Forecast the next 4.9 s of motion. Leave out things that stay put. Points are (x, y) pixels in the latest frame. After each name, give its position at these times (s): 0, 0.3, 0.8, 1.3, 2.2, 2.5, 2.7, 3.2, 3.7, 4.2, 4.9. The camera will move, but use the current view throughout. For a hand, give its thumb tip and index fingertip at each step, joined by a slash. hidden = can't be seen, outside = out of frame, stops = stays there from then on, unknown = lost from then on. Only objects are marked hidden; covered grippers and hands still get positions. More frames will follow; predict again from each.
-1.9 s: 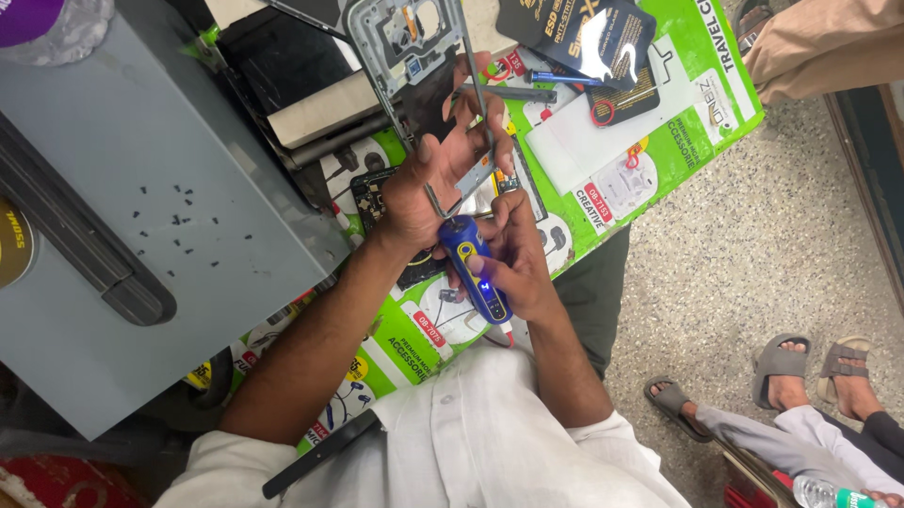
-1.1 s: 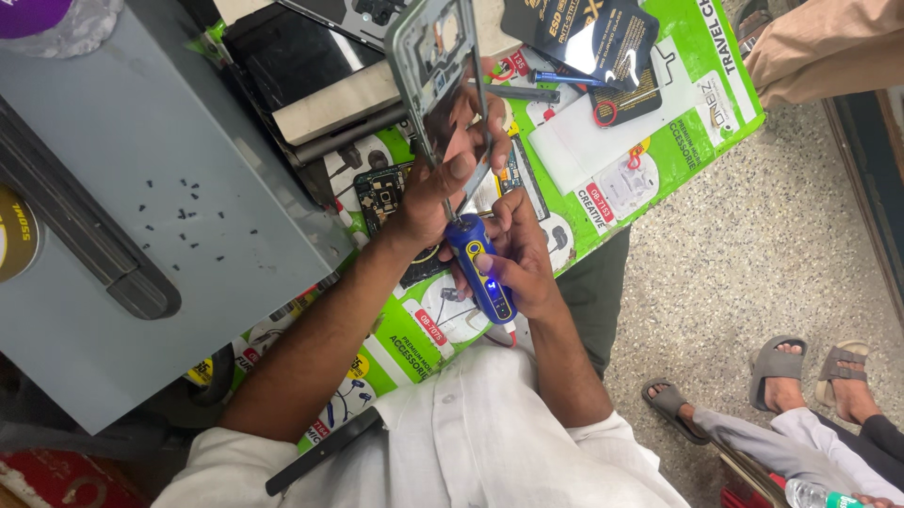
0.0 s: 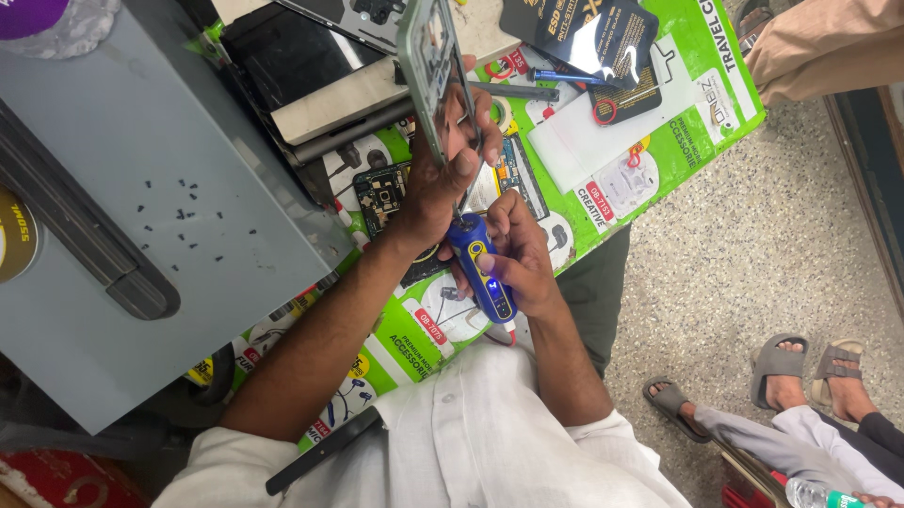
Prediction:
gray-green phone frame: (442, 92) (449, 92) (427, 89) (427, 99) (431, 109) (422, 113) (417, 113) (409, 110) (413, 108) (431, 112) (465, 111)
left hand: (471, 163)/(469, 70) (476, 167)/(467, 68) (439, 150)/(462, 64) (430, 155)/(478, 73) (464, 191)/(478, 96) (455, 188)/(475, 101) (452, 188)/(467, 102) (449, 185)/(462, 101) (455, 188)/(467, 101) (470, 196)/(478, 104) (477, 204)/(501, 94)

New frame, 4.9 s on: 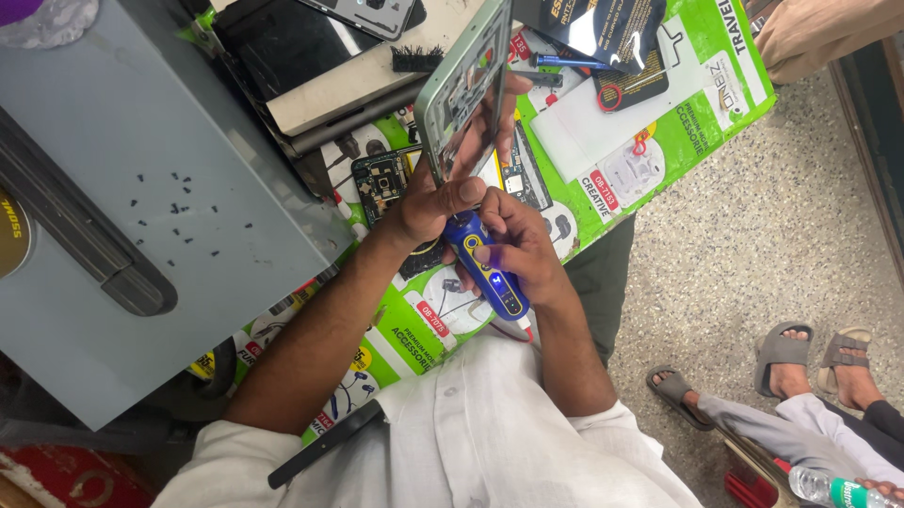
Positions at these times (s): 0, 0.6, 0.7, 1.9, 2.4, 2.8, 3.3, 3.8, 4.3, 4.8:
gray-green phone frame: (463, 99) (422, 101) (419, 101) (422, 112) (422, 116) (425, 122) (421, 142) (410, 146) stops
blue electric rotary tool: (486, 264) (491, 260) (492, 259) (506, 243) (506, 244) (503, 243) (503, 241) (505, 241) (499, 244) (497, 245)
left hand: (476, 194)/(500, 80) (478, 189)/(475, 95) (475, 183)/(476, 92) (504, 151)/(469, 46) (475, 128)/(480, 61) (440, 120)/(495, 64) (436, 131)/(494, 84) (463, 181)/(474, 87) (447, 151)/(488, 91) (427, 156)/(484, 95)
right hand: (481, 250)/(494, 230) (491, 240)/(505, 223) (494, 243)/(509, 223) (520, 220)/(534, 207) (517, 219)/(533, 208) (514, 219)/(530, 208) (516, 219)/(532, 208) (516, 220)/(533, 209) (508, 224)/(527, 209) (505, 223)/(525, 210)

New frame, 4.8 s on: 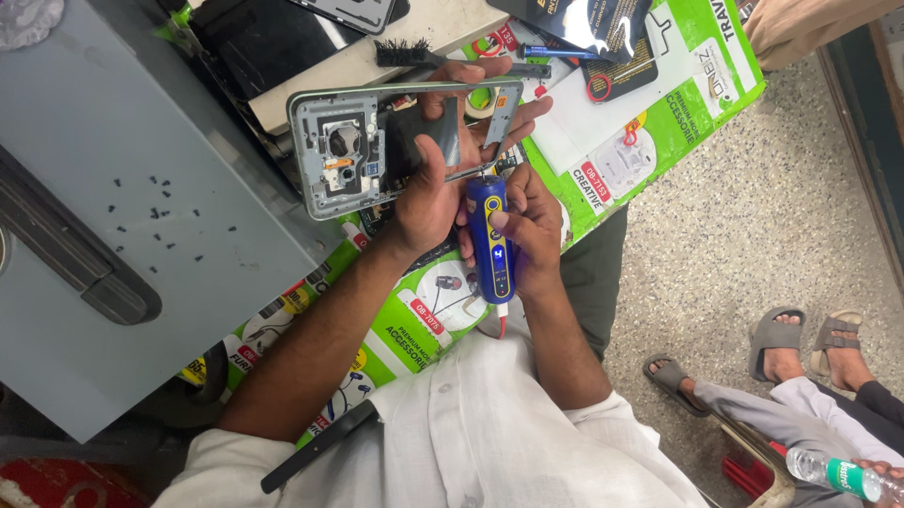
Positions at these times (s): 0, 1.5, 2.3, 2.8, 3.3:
gray-green phone frame: (401, 143) (423, 160) (393, 141) (419, 153) (436, 161)
left hand: (415, 150)/(473, 85) (446, 178)/(496, 103) (409, 154)/(462, 82) (449, 184)/(480, 85) (478, 221)/(487, 95)

